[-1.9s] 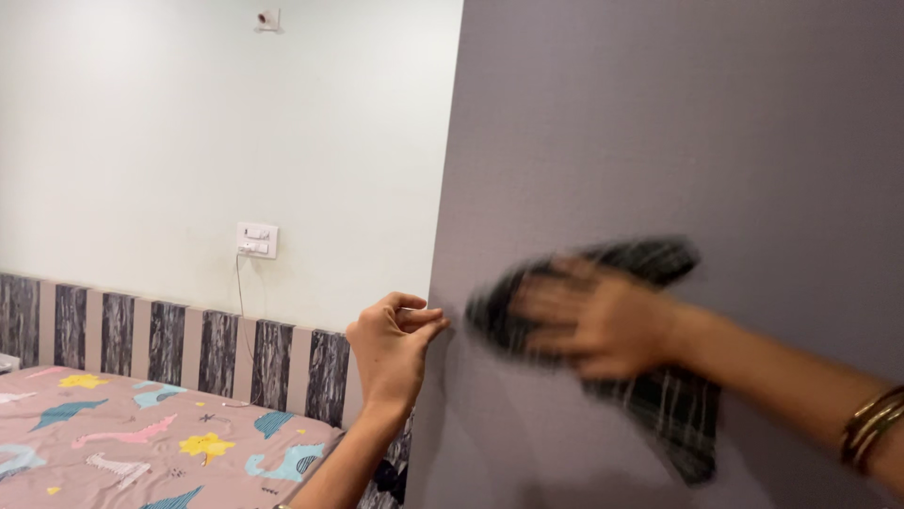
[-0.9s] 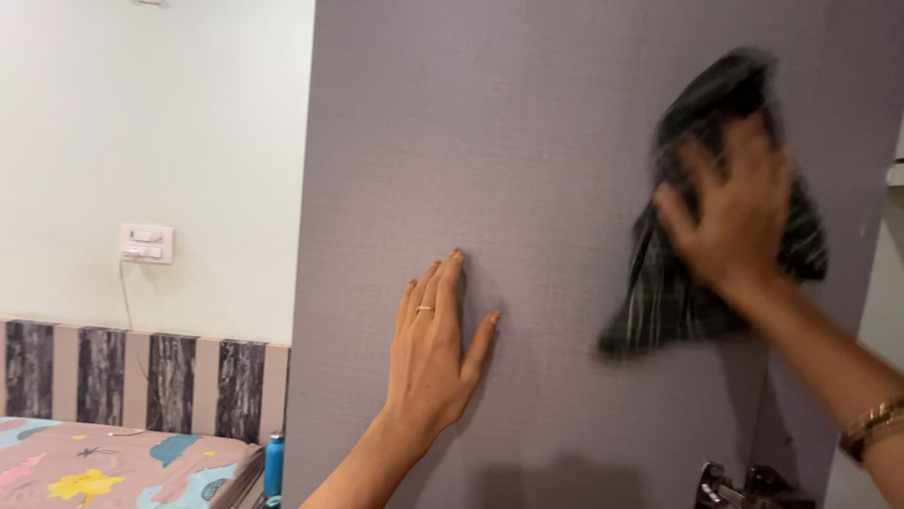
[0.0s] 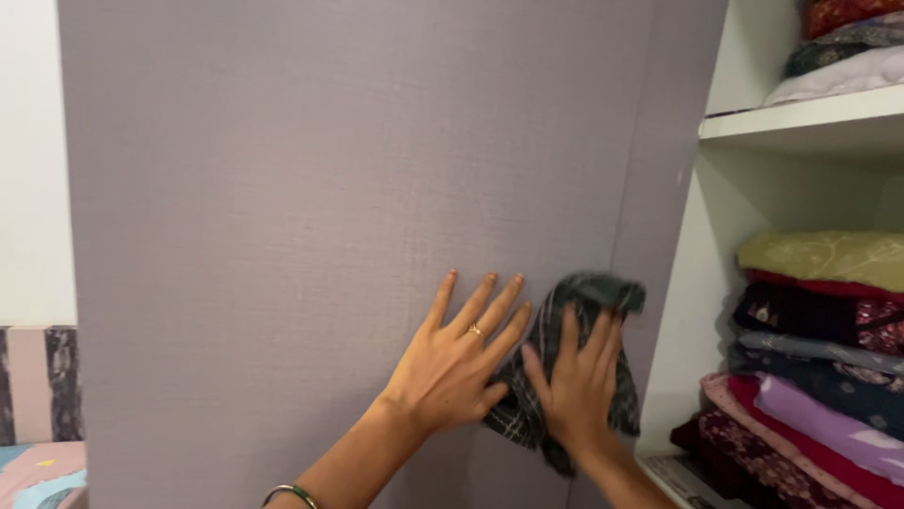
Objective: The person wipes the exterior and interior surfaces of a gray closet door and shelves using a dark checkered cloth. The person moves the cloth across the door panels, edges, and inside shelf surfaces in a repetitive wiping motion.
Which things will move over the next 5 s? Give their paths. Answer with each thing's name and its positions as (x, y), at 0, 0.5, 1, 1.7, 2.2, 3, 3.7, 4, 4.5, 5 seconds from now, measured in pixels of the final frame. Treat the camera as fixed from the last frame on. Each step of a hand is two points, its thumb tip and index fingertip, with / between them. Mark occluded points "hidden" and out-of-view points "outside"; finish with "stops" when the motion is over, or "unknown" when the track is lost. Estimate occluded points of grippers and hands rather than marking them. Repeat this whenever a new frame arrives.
dark checkered cloth: (572, 368) (628, 345) (668, 228) (643, 440) (637, 463) (670, 445) (645, 489) (612, 503) (601, 322) (538, 316)
left hand: (501, 385)/(522, 300) (547, 394)/(549, 317) (556, 392)/(556, 317) (557, 392)/(558, 324) (557, 395)/(557, 326) (557, 394)/(560, 325) (552, 394)/(556, 325) (549, 398)/(552, 327) (511, 394)/(524, 331) (242, 373)/(187, 313)
right hand: (529, 330)/(580, 289) (603, 304)/(661, 266) (649, 207)/(684, 184) (655, 394)/(675, 394) (632, 411)/(658, 397) (674, 428)/(695, 392) (629, 463)/(674, 431) (603, 507)/(633, 454) (566, 337)/(599, 292) (477, 329)/(503, 277)

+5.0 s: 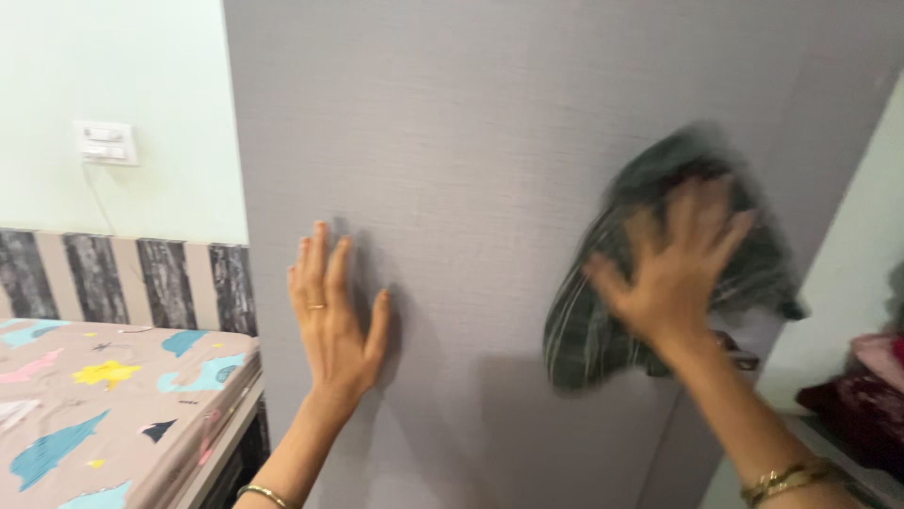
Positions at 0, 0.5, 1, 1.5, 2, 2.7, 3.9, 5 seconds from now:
dark checkered cloth: (671, 254) (495, 358) (490, 218) (466, 145) (387, 369) (384, 402) (562, 305) (679, 415)
left hand: (385, 292)/(343, 238) (299, 292)/(255, 259) (310, 298)/(302, 284) (281, 279)/(322, 282) (250, 282)/(325, 280) (234, 283)/(308, 279) (267, 312)/(273, 304) (599, 409)/(593, 347)
right hand: (599, 266)/(631, 212) (476, 360)/(438, 360) (422, 237)/(417, 178) (407, 171)/(385, 103) (366, 388)/(315, 369) (367, 421)/(322, 397) (497, 304)/(523, 253) (638, 393)/(724, 392)

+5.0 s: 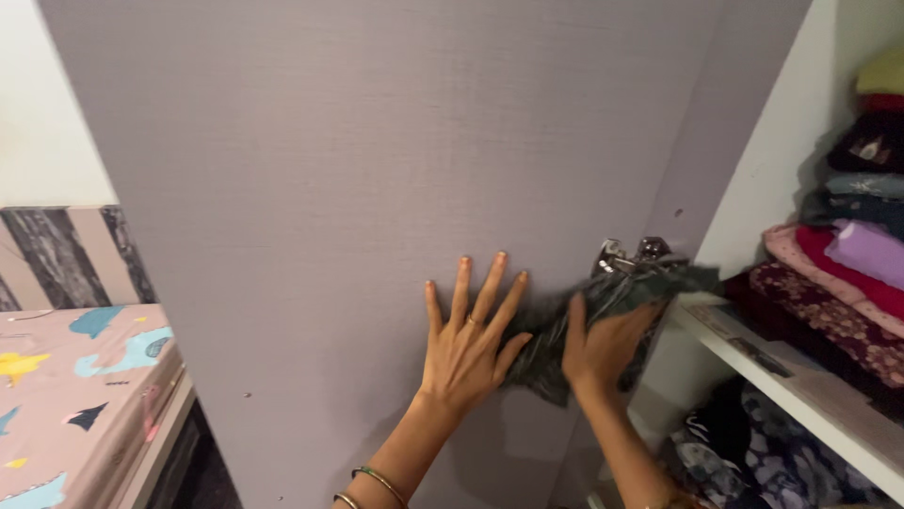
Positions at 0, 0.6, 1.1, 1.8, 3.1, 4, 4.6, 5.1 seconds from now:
dark checkered cloth: (600, 325) (627, 346) (633, 364) (620, 380) (492, 321) (357, 222) (306, 282) (331, 441)
left hand: (529, 331)/(520, 271) (538, 341)/(524, 287) (535, 336)/(520, 285) (527, 336)/(514, 286) (273, 348)/(203, 310) (203, 343)/(212, 326) (144, 342)/(230, 325) (159, 339)/(242, 325)
right hand: (564, 310)/(639, 299) (618, 330)/(669, 311) (606, 367)/(638, 345) (602, 375)/(646, 335) (452, 313)/(442, 290) (302, 218)/(291, 167) (254, 292)/(222, 262) (297, 447)/(254, 445)

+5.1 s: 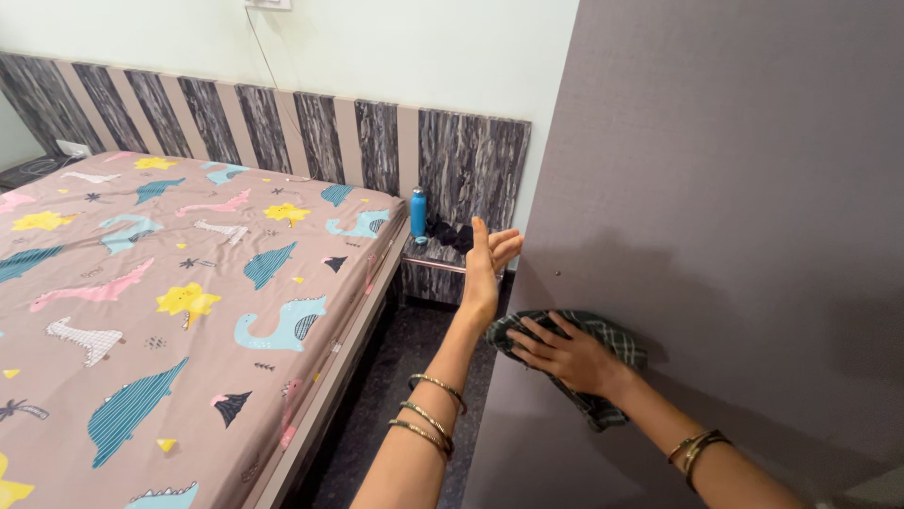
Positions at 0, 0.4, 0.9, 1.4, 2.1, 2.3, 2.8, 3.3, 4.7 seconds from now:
dark checkered cloth: (576, 356) (613, 261) (721, 245) (701, 390) (773, 415) (866, 326) (796, 434) (816, 480) (840, 367)
left hand: (471, 224)/(515, 231) (461, 227)/(504, 230) (479, 239)/(482, 237) (511, 249)/(477, 226) (674, 312)/(654, 256) (705, 329)/(692, 270) (756, 386)/(769, 324) (745, 399)/(762, 325) (735, 398)/(751, 319)
right hand: (541, 351)/(508, 337) (561, 258)/(556, 230) (647, 245)/(662, 202) (665, 370)/(629, 364) (730, 403)/(703, 386) (780, 322)/(827, 284) (762, 410)/(834, 409) (808, 464)/(846, 452) (788, 385)/(811, 353)

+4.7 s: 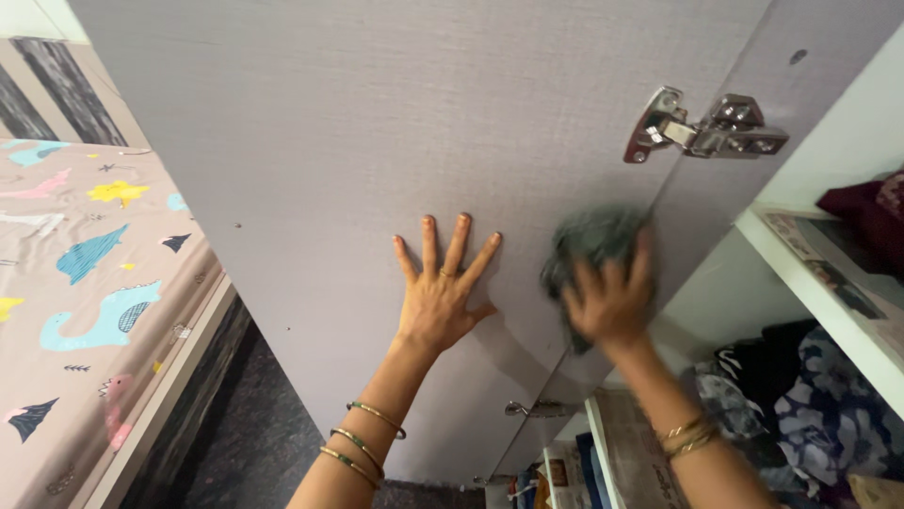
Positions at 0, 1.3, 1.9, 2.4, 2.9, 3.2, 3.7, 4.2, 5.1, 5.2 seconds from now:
dark checkered cloth: (600, 271) (494, 176) (390, 253) (337, 322) (300, 271) (327, 313) (325, 174) (546, 7) (457, 110) (377, 135)
left hand: (494, 315)/(497, 237) (276, 266)/(187, 227) (231, 241)/(265, 238) (213, 267)/(282, 265) (228, 290)/(287, 290) (203, 262)/(276, 254) (157, 130)/(252, 113) (194, 142)/(221, 120) (309, 155)/(253, 88) (286, 138)/(226, 71)
right hand: (563, 294)/(576, 261) (447, 198)/(446, 149) (370, 256)/(342, 232) (311, 324)/(283, 313) (276, 277)/(244, 261) (295, 320)/(273, 307) (295, 180)/(254, 151) outside (390, 79)/(419, 15) (319, 133)/(306, 76)

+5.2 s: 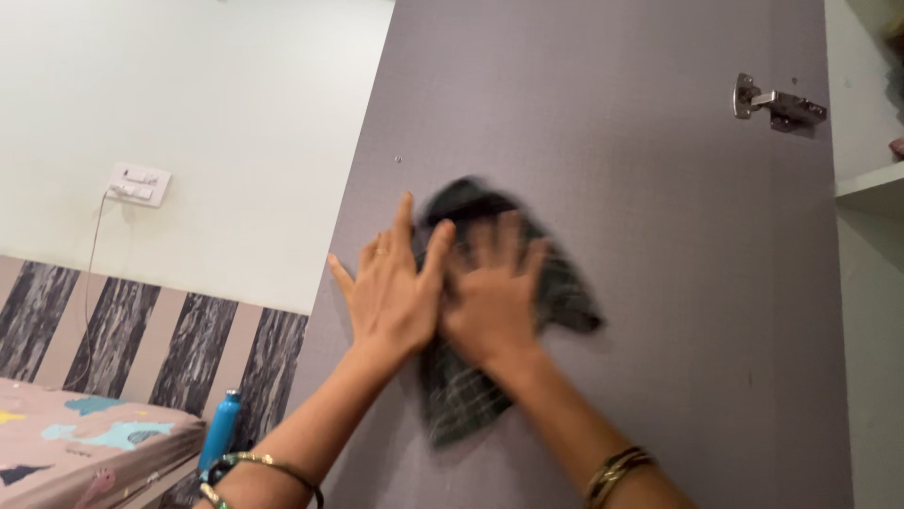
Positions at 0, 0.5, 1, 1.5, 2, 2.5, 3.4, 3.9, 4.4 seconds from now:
dark checkered cloth: (492, 297) (757, 391) (710, 309) (821, 348) (854, 304) (826, 478) (642, 443) (712, 373) (567, 305)
left hand: (445, 232)/(396, 196) (483, 264)/(445, 228) (682, 375)/(657, 265) (691, 431)/(677, 290) (698, 433)/(703, 377) (644, 428)/(672, 359) (547, 346)/(544, 325) (360, 361)/(308, 309) (346, 375)/(324, 351)
right hand: (429, 291)/(446, 231) (700, 326)/(761, 307) (632, 282)/(672, 227) (778, 309)/(851, 281) (814, 266)/(875, 240) (813, 421)/(858, 385) (578, 448)/(589, 384) (659, 319)/(738, 284) (498, 306)/(521, 236)

